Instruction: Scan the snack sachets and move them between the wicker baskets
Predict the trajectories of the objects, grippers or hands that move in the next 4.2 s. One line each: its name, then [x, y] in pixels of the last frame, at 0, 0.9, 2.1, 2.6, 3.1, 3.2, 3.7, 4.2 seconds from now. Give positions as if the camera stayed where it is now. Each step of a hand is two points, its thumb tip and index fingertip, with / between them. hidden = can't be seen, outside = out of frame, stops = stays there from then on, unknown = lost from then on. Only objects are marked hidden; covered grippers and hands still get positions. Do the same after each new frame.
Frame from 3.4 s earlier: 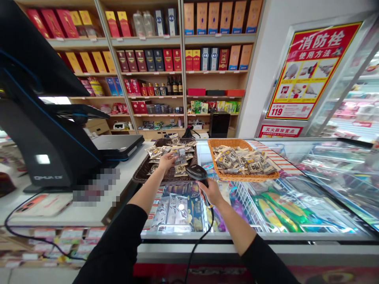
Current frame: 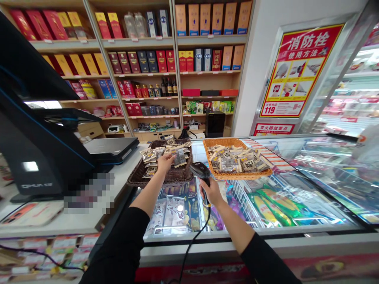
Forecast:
black handheld barcode scanner: [202, 174] [240, 165] [211, 168] [208, 167] [205, 167] [205, 167] [204, 168] hidden
snack sachet: hidden hidden [161, 164] [171, 150] [186, 150] [187, 152] [186, 154] [222, 150]
left hand: [176, 155]/[176, 155] [199, 150]/[197, 147] [166, 169]/[161, 163] [172, 146]/[170, 149] [184, 157]/[181, 157] [184, 158]/[182, 158] [183, 159]/[182, 160] [216, 152]/[221, 151]
right hand: [200, 179]/[200, 182] [235, 169]/[230, 174] [209, 172]/[207, 175] unknown

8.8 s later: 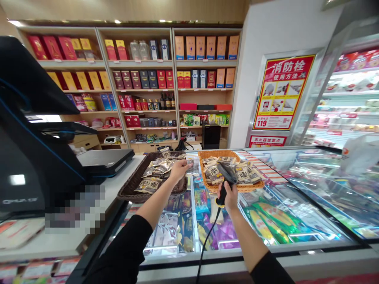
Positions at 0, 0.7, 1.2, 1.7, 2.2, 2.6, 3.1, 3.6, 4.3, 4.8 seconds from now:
black handheld barcode scanner: [227, 177] [227, 177] [209, 180] [209, 183] [205, 183] [198, 185] [223, 178] [228, 177] [200, 181] [202, 183]
snack sachet: hidden hidden [167, 158] [169, 165] [178, 162] [178, 164] [195, 163] [214, 173] hidden hidden
left hand: [192, 164]/[191, 165] [185, 165]/[185, 162] [169, 163]/[168, 161] [172, 165]/[167, 165] [180, 165]/[175, 162] [182, 168]/[178, 164] [196, 169]/[195, 165] [210, 172]/[207, 168] [168, 172]/[165, 172] [169, 168]/[163, 171]
right hand: [224, 181]/[222, 179] [224, 182]/[220, 180] [207, 183]/[205, 187] [207, 187]/[205, 188] [202, 188]/[202, 192] [195, 193]/[196, 196] [221, 181]/[218, 179] [225, 179]/[222, 179] [198, 184]/[195, 184] [199, 186]/[197, 186]

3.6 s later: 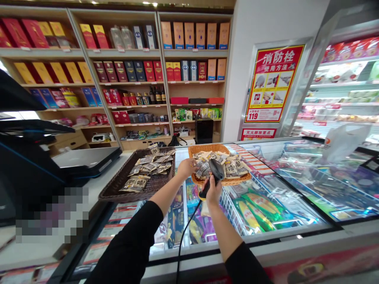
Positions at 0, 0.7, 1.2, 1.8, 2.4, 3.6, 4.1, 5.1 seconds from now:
black handheld barcode scanner: [215, 173] [187, 178] [189, 179] [176, 184] [176, 184] [216, 171] [192, 175] [176, 186]
snack sachet: hidden [154, 168] [151, 169] [161, 165] [159, 163] hidden hidden hidden
left hand: [198, 168]/[196, 164] [156, 170]/[153, 170] [156, 166]/[150, 169] [162, 167]/[160, 170] [161, 168]/[157, 170] [172, 163]/[170, 163] [162, 170]/[165, 163] [157, 165]/[155, 168]
right hand: [212, 175]/[210, 174] [184, 181]/[183, 181] [186, 183]/[185, 183] [173, 191]/[176, 196] [172, 193]/[176, 200] [212, 176]/[208, 176] [190, 179]/[189, 180] [174, 194]/[175, 197]

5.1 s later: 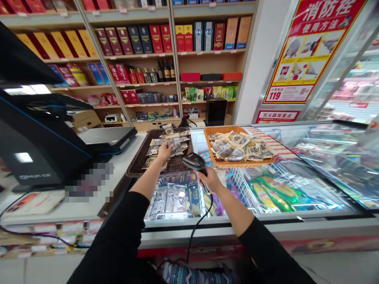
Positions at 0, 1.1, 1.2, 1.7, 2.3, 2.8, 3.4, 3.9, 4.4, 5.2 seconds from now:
black handheld barcode scanner: [196, 164] [241, 150] [240, 150] [217, 153] [207, 156] [194, 165] [195, 165] [240, 153] [233, 154] [197, 164]
snack sachet: [175, 146] [225, 147] [223, 147] hidden hidden hidden hidden hidden hidden hidden
snack sachet: hidden hidden hidden hidden [180, 146] [178, 149] [177, 148] [220, 146] hidden hidden
left hand: [174, 144]/[172, 147] [224, 148]/[222, 153] [224, 149]/[220, 155] [180, 143]/[177, 142] [181, 148]/[177, 146] [180, 150]/[171, 150] [179, 149]/[170, 151] [214, 149]/[212, 148] [195, 148]/[190, 148] [176, 147]/[172, 146]
right hand: [195, 172]/[196, 175] [239, 152]/[234, 153] [238, 152]/[234, 152] [214, 158]/[209, 163] [204, 161]/[201, 165] [193, 172]/[195, 176] [193, 172]/[198, 178] [236, 157]/[231, 155] [229, 159]/[223, 161] [196, 169]/[196, 173]

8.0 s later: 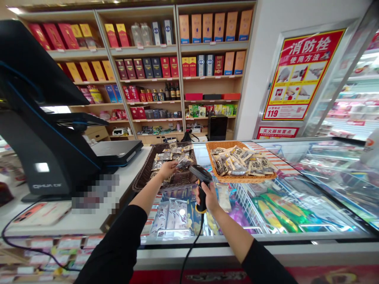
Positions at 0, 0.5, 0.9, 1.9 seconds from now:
black handheld barcode scanner: [201, 177] [242, 171] [240, 171] [209, 177]
snack sachet: [184, 164] [207, 150] [223, 157] hidden
left hand: [182, 168]/[181, 166] [201, 156]/[210, 156] [217, 158]/[224, 154] [172, 174]/[169, 175]
right hand: [202, 182]/[198, 184] [238, 173]/[233, 174] [238, 172]/[233, 172] [207, 182]/[203, 184]

